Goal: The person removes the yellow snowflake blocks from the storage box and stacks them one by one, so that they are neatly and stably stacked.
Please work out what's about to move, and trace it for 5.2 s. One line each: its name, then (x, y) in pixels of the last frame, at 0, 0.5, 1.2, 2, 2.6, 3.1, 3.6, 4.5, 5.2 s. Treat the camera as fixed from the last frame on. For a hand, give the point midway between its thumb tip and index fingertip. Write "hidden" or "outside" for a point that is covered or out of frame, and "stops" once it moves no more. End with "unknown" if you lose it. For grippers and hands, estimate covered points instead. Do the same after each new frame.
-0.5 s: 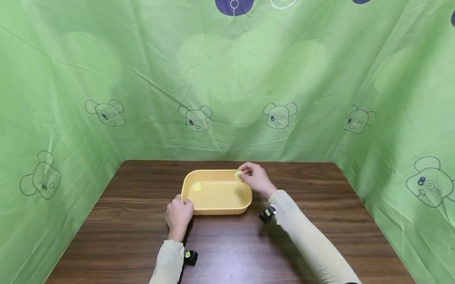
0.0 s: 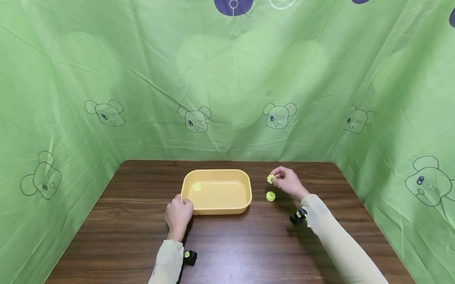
yellow snowflake block: (271, 179) (273, 186) (271, 192) stops
right hand: (271, 179) (274, 185) (273, 190) (272, 193) (271, 193) (271, 192) (271, 193) (262, 180) (203, 181)

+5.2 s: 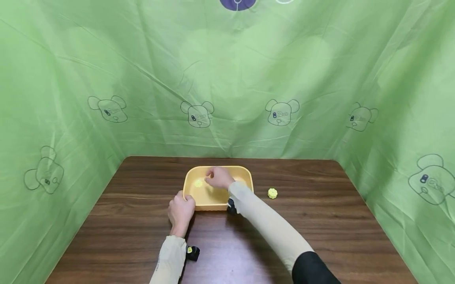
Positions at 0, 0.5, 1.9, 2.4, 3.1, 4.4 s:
yellow snowflake block: (199, 183) (199, 183) (238, 169) (255, 172) (271, 183) (271, 190)
right hand: (204, 178) (201, 186) (239, 168) (257, 171) (272, 181) (272, 188)

